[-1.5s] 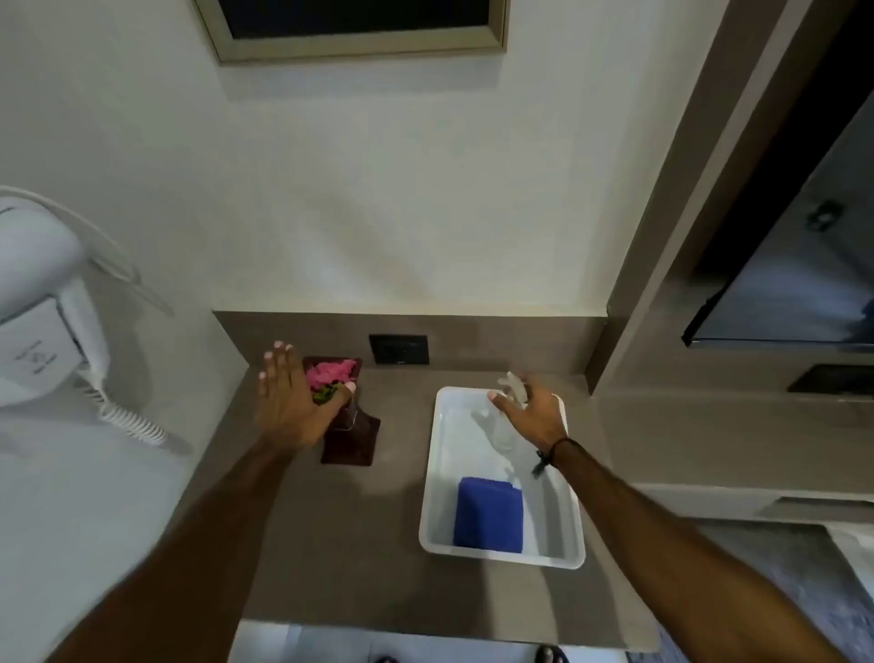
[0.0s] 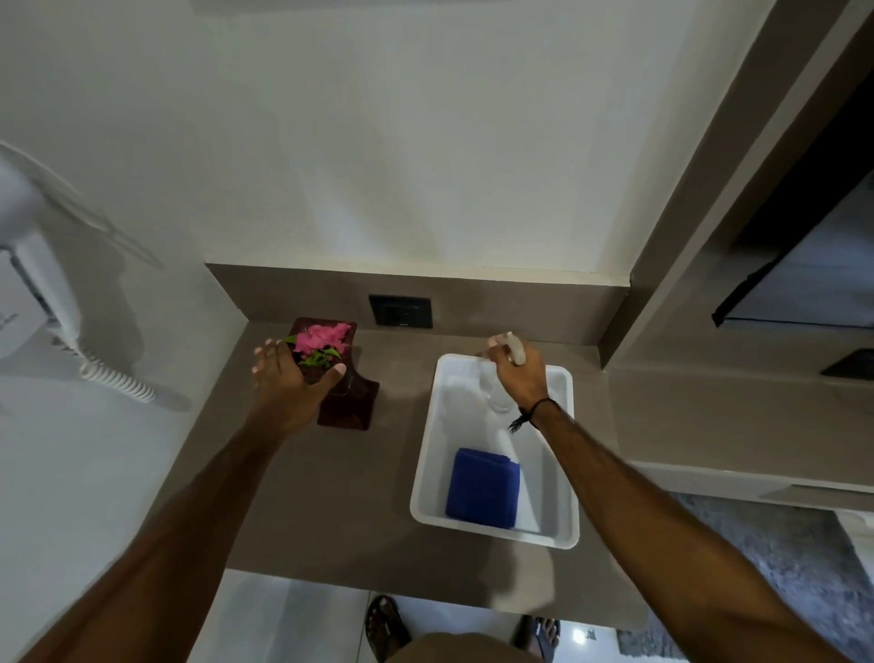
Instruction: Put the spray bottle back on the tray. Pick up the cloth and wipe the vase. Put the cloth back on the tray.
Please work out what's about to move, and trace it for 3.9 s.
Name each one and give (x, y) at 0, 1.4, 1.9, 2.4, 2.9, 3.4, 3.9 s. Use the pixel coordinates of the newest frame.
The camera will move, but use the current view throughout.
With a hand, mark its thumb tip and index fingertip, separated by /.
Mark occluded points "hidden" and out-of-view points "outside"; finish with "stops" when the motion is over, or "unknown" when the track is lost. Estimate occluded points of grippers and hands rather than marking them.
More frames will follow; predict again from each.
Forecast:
blue cloth: (483, 488) (362, 372) (361, 384) (376, 390) (369, 369) (456, 392) (495, 468)
left hand: (339, 368)/(278, 341) (340, 367)/(278, 343) (339, 365)/(275, 340) (339, 367)/(277, 342) (339, 365)/(276, 342) (441, 389)/(440, 393) (476, 468)/(470, 465)
right hand: (492, 345)/(492, 349) (357, 381)/(361, 374) (364, 386)/(366, 389) (370, 406)/(371, 398) (367, 370)/(374, 368) (458, 388)/(460, 377) (505, 474)/(523, 459)

